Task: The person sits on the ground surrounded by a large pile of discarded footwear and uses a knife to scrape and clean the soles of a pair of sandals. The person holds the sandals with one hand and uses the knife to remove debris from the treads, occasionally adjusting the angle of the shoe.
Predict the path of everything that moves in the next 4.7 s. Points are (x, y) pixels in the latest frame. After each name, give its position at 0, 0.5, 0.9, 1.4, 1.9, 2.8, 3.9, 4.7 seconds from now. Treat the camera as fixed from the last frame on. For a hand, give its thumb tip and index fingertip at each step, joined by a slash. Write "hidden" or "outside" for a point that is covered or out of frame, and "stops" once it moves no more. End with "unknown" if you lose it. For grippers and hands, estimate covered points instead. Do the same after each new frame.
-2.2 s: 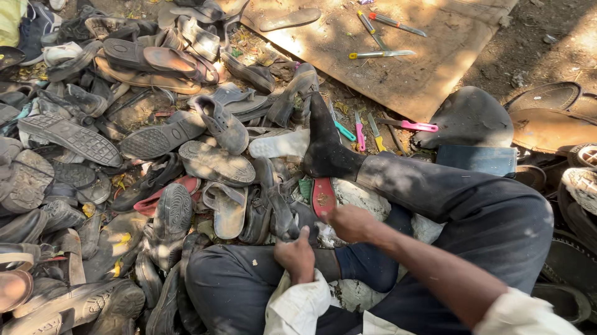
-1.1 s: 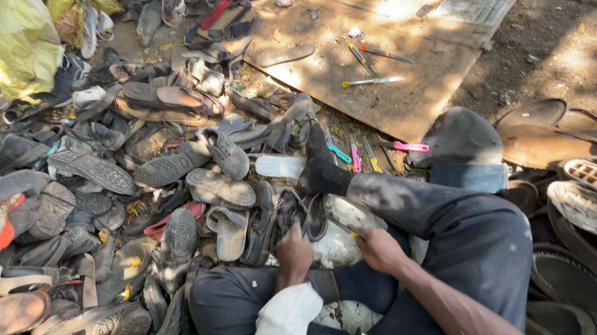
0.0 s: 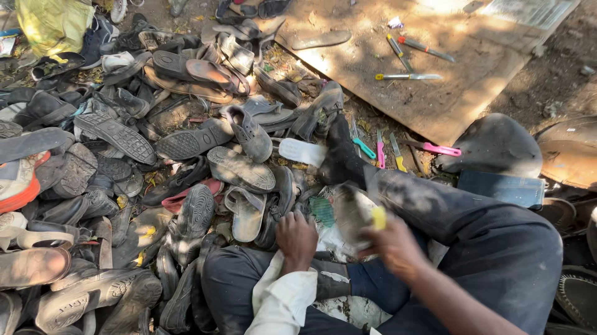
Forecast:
yellow-handled knife: (376, 203) (524, 240) (408, 233) (367, 224) (337, 211) (335, 215) (344, 221) (341, 226)
black buckled sandal: (298, 210) (309, 200) (327, 204) (323, 200) (318, 200) (322, 201) (323, 200) (326, 197)
left hand: (309, 218)/(297, 213) (317, 211)/(312, 211) (336, 213)/(334, 214) (332, 211)/(320, 214) (329, 217)/(326, 222) (325, 213)/(319, 214) (336, 218)/(328, 204) (331, 208)/(326, 209)
right hand: (355, 236)/(355, 238) (440, 236)/(428, 241) (412, 245)/(400, 259) (370, 233)/(372, 230) (341, 217)/(347, 221) (340, 219)/(343, 222) (349, 225)/(352, 229) (345, 235)/(349, 242)

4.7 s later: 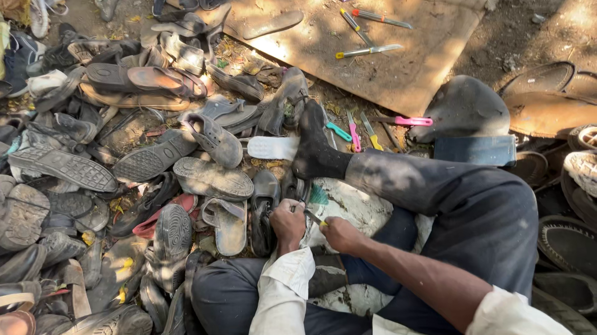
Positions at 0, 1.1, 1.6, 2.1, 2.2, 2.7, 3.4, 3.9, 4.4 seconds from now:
yellow-handled knife: (316, 220) (317, 235) (320, 245) (350, 243) (351, 246) (344, 239) (350, 243) (359, 220) (348, 206)
black buckled sandal: (294, 195) (300, 195) (308, 201) (327, 198) (330, 193) (334, 195) (338, 196) (319, 203) (314, 198)
left hand: (303, 204)/(298, 206) (314, 199)/(306, 197) (319, 225)/(314, 208) (351, 218)/(344, 214) (353, 217)/(347, 211) (347, 201)/(344, 200) (341, 222)/(342, 210) (347, 205)/(345, 210) (340, 194)/(331, 192)
right hand: (322, 228)/(327, 234) (314, 240)/(321, 245) (317, 249)/(319, 257) (347, 247)/(346, 256) (350, 259)/(353, 265) (338, 250)/(346, 254) (344, 253)/(347, 263) (357, 227)/(362, 233) (346, 217)/(350, 227)

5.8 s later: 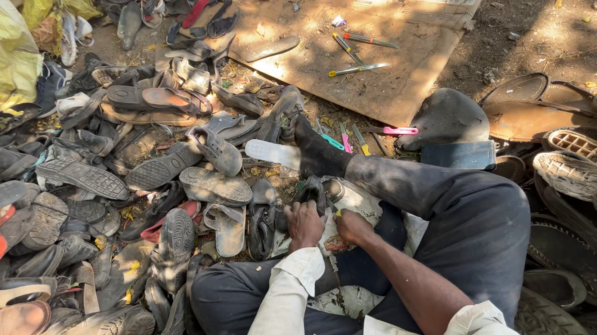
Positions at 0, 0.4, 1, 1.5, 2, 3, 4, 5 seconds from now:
yellow-handled knife: (335, 209) (334, 208) (334, 205) (336, 218) (327, 243) (332, 271) (320, 203) (321, 237)
black buckled sandal: (308, 199) (303, 201) (315, 196) (312, 202) (307, 203) (320, 207) (301, 224) (306, 224)
left hand: (327, 213)/(312, 205) (322, 208)/(318, 207) (323, 209)/(319, 209) (319, 213)/(315, 210) (313, 208)/(307, 211) (330, 216)/(329, 215) (298, 229)/(281, 234) (284, 228)/(272, 238)
right hand: (333, 215)/(341, 219) (335, 217)/(342, 214) (333, 203)/(336, 205) (339, 225)/(347, 230) (329, 249)/(335, 259) (331, 284)/(333, 299) (316, 209)/(321, 218) (310, 250)/(310, 252)

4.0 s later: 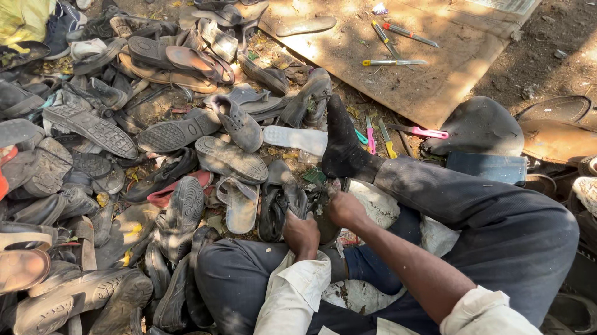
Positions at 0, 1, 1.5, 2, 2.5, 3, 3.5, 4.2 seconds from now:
yellow-handled knife: (336, 189) (335, 222) (335, 243) (342, 268) (344, 225) (354, 228) (352, 210) (397, 179)
black buckled sandal: (315, 207) (321, 207) (328, 210) (328, 210) (327, 214) (330, 207) (328, 213) (361, 198)
black strapped sandal: (273, 201) (273, 201) (273, 201) (273, 201) (273, 201) (273, 201) (273, 201) (282, 190)
left hand: (313, 211)/(294, 213) (300, 208)/(285, 216) (290, 227)/(282, 235) (233, 236)/(226, 243) (326, 219)/(309, 206) (295, 207)/(284, 201) (190, 6)/(192, 13) (293, 205)/(282, 187)
right hand: (332, 194)/(334, 204) (321, 233)/(321, 235) (343, 249)/(335, 243) (353, 277)/(343, 265) (363, 237)/(353, 230) (360, 236)/(349, 226) (350, 226)/(361, 226) (375, 205)/(378, 204)

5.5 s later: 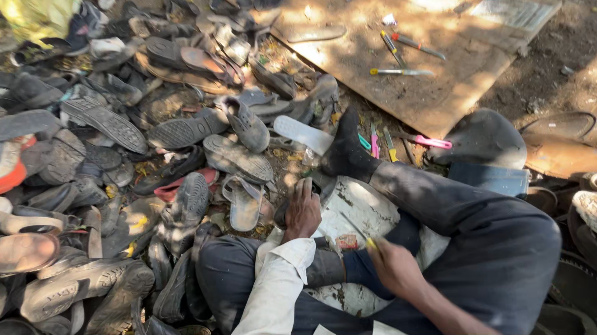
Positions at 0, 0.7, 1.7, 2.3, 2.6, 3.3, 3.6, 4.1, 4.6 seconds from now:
yellow-handled knife: (360, 234) (330, 212) (307, 229) (319, 241) (340, 236) (351, 227) (350, 234) (347, 234) (345, 229)
black strapped sandal: (300, 203) (298, 196) (312, 190) (319, 195) (330, 195) (343, 193) (346, 195) stops
left hand: (318, 202)/(313, 200) (313, 203)/(312, 202) (308, 196)/(305, 194) (313, 219)/(312, 218) (349, 213)/(339, 213) (344, 194)/(346, 200) (341, 191)/(347, 195) (338, 188)/(347, 185) (352, 214)/(344, 213)
right hand: (370, 250)/(374, 247) (334, 228)/(345, 228) (306, 233)/(307, 240) (321, 247)/(320, 259) (340, 237)/(339, 246) (347, 234)/(351, 245) (345, 243)/(347, 256) (342, 246)/(340, 259) (337, 233)/(335, 243)

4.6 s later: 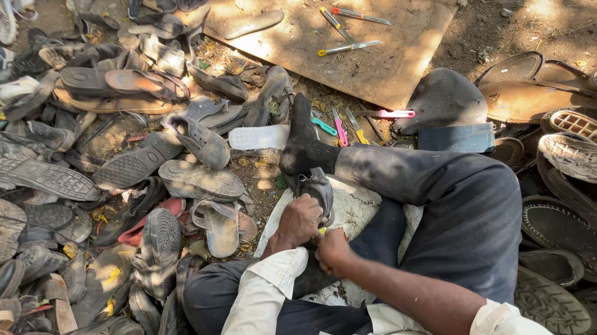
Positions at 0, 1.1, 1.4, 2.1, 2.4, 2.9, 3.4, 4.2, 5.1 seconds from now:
yellow-handled knife: (323, 230) (324, 229) (321, 209) (306, 215) (306, 221) (301, 239) (295, 235) (296, 220) (307, 255)
black strapped sandal: (315, 194) (318, 196) (296, 208) (286, 208) (279, 204) (269, 205) (277, 201) (278, 202) (295, 210)
left hand: (325, 216)/(316, 217) (314, 211)/(314, 211) (314, 204)/(309, 204) (294, 196)/(287, 200) (286, 193)/(280, 195) (276, 192)/(278, 196) (280, 228)/(272, 217) (294, 225)/(285, 210) (290, 216)/(285, 206)
right hand: (316, 236)/(316, 247) (324, 233)/(320, 245) (321, 213)/(326, 219) (305, 221)/(313, 234) (305, 229)/(314, 239) (309, 251)/(313, 255) (301, 244)/(307, 255) (297, 219)/(303, 229) (304, 262)/(306, 276)

